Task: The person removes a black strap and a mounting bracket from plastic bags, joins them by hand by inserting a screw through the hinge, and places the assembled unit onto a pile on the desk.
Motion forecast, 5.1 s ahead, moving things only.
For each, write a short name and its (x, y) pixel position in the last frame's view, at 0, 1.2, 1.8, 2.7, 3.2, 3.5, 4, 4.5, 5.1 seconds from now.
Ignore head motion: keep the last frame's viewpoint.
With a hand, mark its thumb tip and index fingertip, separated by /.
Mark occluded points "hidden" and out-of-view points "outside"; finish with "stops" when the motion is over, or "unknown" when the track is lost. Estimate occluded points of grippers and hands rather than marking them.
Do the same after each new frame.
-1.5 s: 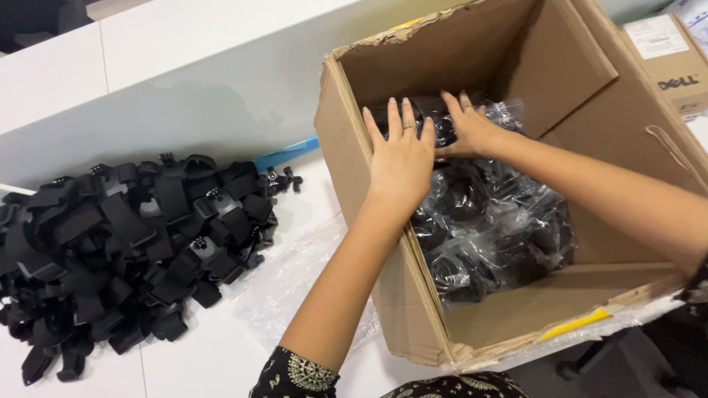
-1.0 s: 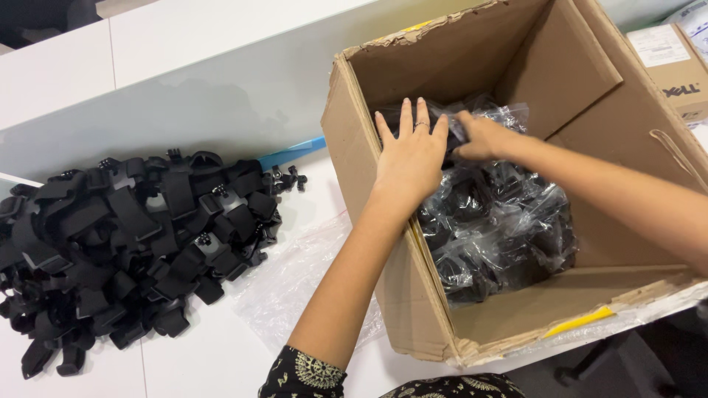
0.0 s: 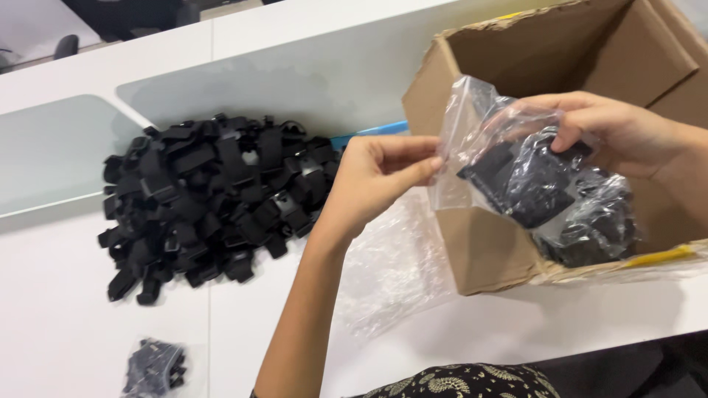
clear plastic zip bag: (509, 160) (245, 325) (252, 337) (248, 349) (236, 359) (242, 350) (247, 355) (272, 346) (144, 379)
black head strap with mount: (525, 180) (284, 303) (287, 317) (286, 334) (275, 337) (281, 335) (281, 340) (268, 306) (256, 305)
left hand: (436, 163)/(439, 147) (288, 328)/(290, 320) (289, 333)/(291, 329) (267, 348)/(264, 333) (253, 344)/(254, 339) (263, 340)/(264, 334) (307, 372)/(274, 327) (288, 355)/(275, 338) (263, 340)/(201, 318)
right hand: (560, 148)/(496, 129) (291, 326)/(295, 322) (296, 327)/(302, 329) (296, 341)/(311, 337) (306, 333)/(314, 326) (298, 337)/(285, 344) (284, 347)/(274, 340) (284, 290)/(282, 279) (278, 282)/(273, 273)

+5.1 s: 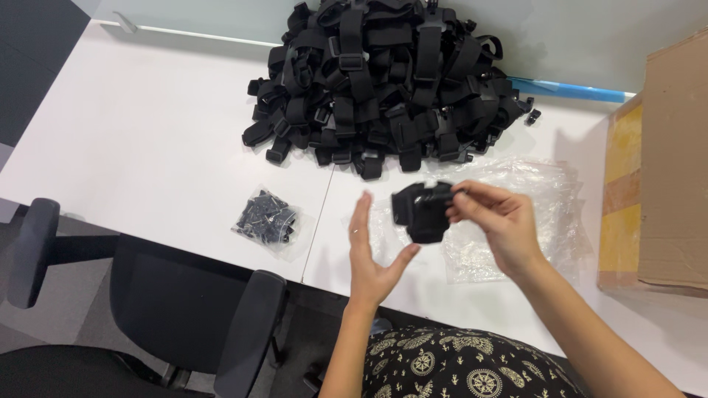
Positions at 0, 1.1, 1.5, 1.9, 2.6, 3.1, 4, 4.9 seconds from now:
black head strap with mount: (423, 212) (404, 269) (403, 268) (404, 271) (402, 275) (397, 282) (317, 280) (273, 251)
black thumb screw: hidden (409, 236) (410, 238) (415, 241) (417, 244) (410, 254) (359, 224) hidden
left hand: (418, 249)/(366, 199) (397, 252)/(392, 235) (399, 254)/(398, 240) (403, 257)/(397, 238) (402, 261)/(395, 242) (397, 270)/(390, 250) (307, 277)/(296, 259) (264, 251)/(254, 237)
right hand: (463, 200)/(455, 190) (434, 240)/(426, 238) (443, 214)/(442, 252) (429, 242)/(433, 236) (435, 247)/(432, 229) (422, 263)/(428, 259) (369, 229)/(369, 221) (307, 209)/(304, 207)

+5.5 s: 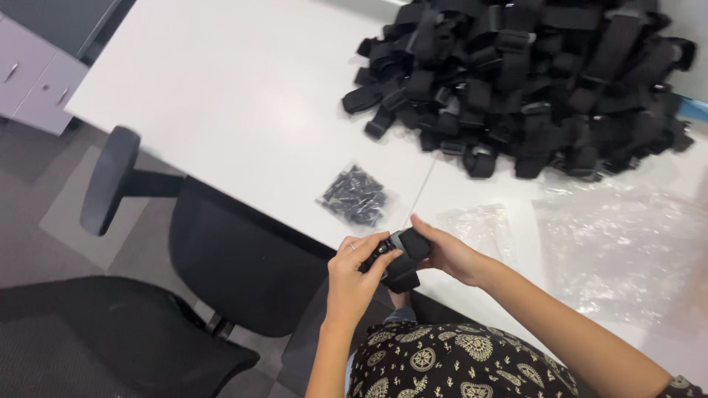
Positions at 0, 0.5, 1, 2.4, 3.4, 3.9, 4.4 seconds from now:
clear plastic zip bag: (476, 234) (476, 234) (476, 234) (478, 252) (574, 258) (645, 271) (641, 294)
black head strap with mount: (403, 256) (479, 245) (481, 166) (474, 172) stops
left hand: (395, 254)/(385, 233) (465, 255)/(451, 244) (466, 161)/(446, 156) (456, 237)/(442, 226) (505, 259)/(499, 241) (521, 246)/(512, 246) (563, 323)/(553, 295)
right hand: (416, 217)/(394, 239) (496, 239)/(515, 237) (498, 163)/(510, 161) (483, 255)/(497, 249) (544, 286)/(546, 241) (596, 296)/(684, 246) (628, 297)/(645, 264)

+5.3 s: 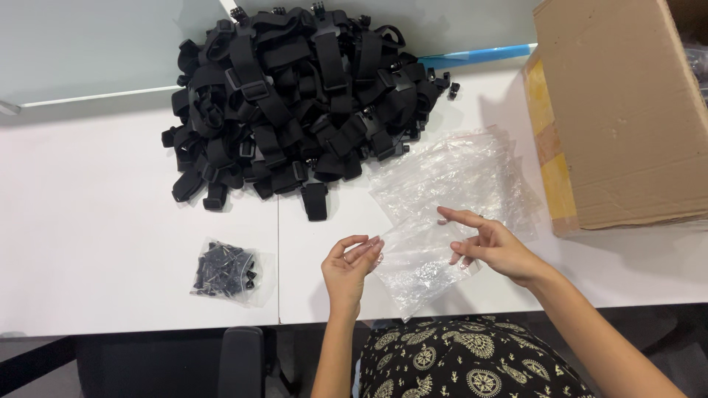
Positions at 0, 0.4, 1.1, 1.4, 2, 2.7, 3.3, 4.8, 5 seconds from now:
clear plastic zip bag: (420, 263) (426, 267) (424, 239) (462, 219) (455, 195) (451, 193) (457, 204) stops
clear plastic zip bag: hidden hidden hidden hidden hidden (691, 75) (691, 75) outside outside
black head strap with mount: hidden hidden hidden hidden hidden (682, 80) (682, 80) outside outside
left hand: (376, 250)/(368, 240) (400, 230)/(407, 238) (383, 225)/(374, 214) (435, 213)/(423, 203) (450, 202)/(431, 174) (455, 193)/(442, 167) outside outside outside
right hand: (451, 248)/(438, 212) (452, 239)/(439, 204) (462, 285)/(449, 230) (505, 231)/(506, 213) (461, 211)/(458, 182) (470, 209)/(462, 184) outside outside outside

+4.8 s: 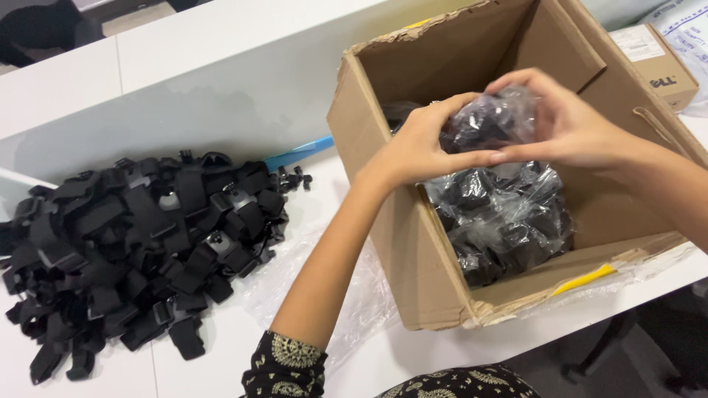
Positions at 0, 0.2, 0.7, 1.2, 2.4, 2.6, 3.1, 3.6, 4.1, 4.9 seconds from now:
clear plastic zip bag: (492, 122) (461, 135) (324, 324) (247, 395) outside outside outside outside outside outside
black head strap with mount: (485, 125) (452, 152) (338, 319) (265, 382) (226, 395) (220, 391) (231, 385) (250, 380) (235, 389) (249, 376)
left hand: (496, 165)/(483, 99) (452, 178)/(442, 120) (276, 321)/(261, 298) (237, 383)/(243, 374) outside outside outside/(221, 393) (219, 385)/(227, 378) (209, 389)/(236, 380) (197, 394)/(212, 392)
right hand: (503, 154)/(492, 95) (510, 144)/(497, 106) (347, 303)/(338, 286) (260, 376)/(257, 360) (234, 374)/(230, 358) (242, 361)/(243, 357) (243, 377)/(224, 373) (257, 378)/(246, 369) (245, 389)/(232, 363) (258, 377)/(252, 353)

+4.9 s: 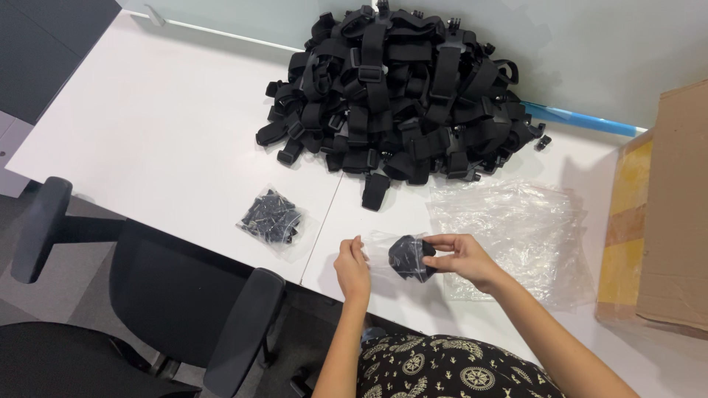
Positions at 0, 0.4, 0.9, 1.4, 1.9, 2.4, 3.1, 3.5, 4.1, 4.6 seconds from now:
clear plastic zip bag: (396, 255) (393, 261) (377, 264) (366, 260) stops
black head strap with mount: (412, 258) (425, 275) (453, 265) (436, 242) (411, 258) (404, 265) (405, 261) (410, 264) stops
black thumb screw: hidden hidden (429, 259) (408, 224) (414, 229) (410, 239) (427, 244) (430, 247) (434, 244) (436, 244)
left hand: (357, 239)/(361, 248) (362, 238)/(363, 247) (337, 241)/(340, 248) (373, 230)/(405, 242) (411, 244)/(413, 235) (412, 251)/(407, 233) (415, 259)/(413, 235) (424, 261)/(421, 238) stops
right hand: (425, 264)/(420, 243) (440, 274)/(428, 255) (466, 251)/(452, 234) (457, 239)/(444, 222) (433, 234)/(427, 226) (418, 236)/(412, 232) (435, 228)/(433, 249) (448, 248)/(445, 242) (444, 250)/(441, 238) (444, 252)/(440, 236)

